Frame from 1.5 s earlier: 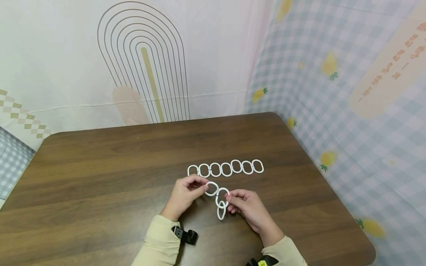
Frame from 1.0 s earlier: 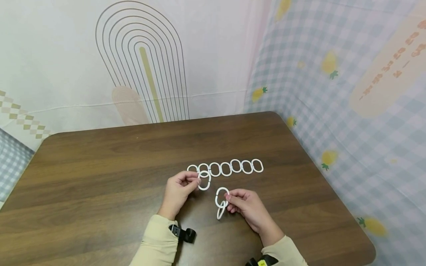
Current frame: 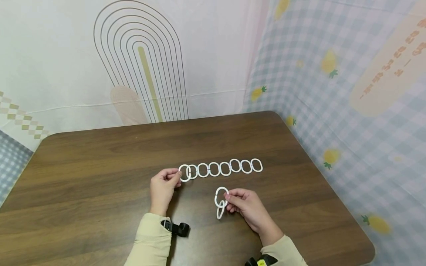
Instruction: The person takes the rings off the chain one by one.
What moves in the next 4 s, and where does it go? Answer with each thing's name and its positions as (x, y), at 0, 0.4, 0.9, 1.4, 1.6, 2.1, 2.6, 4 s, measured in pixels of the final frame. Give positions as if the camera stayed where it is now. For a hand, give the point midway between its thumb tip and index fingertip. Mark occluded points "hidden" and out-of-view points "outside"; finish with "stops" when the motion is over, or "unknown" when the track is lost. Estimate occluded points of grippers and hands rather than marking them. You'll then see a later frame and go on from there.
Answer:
left hand: (182, 171) (180, 170) (178, 171) (179, 171) (179, 172) (178, 171) (176, 170) (205, 190)

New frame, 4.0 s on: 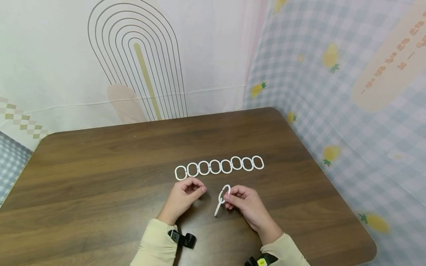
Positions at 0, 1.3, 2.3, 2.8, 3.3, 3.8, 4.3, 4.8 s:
white plastic C-ring: (218, 208) (220, 198) (215, 193) (214, 193) stops
left hand: (207, 188) (217, 198) (212, 195) (211, 194) stops

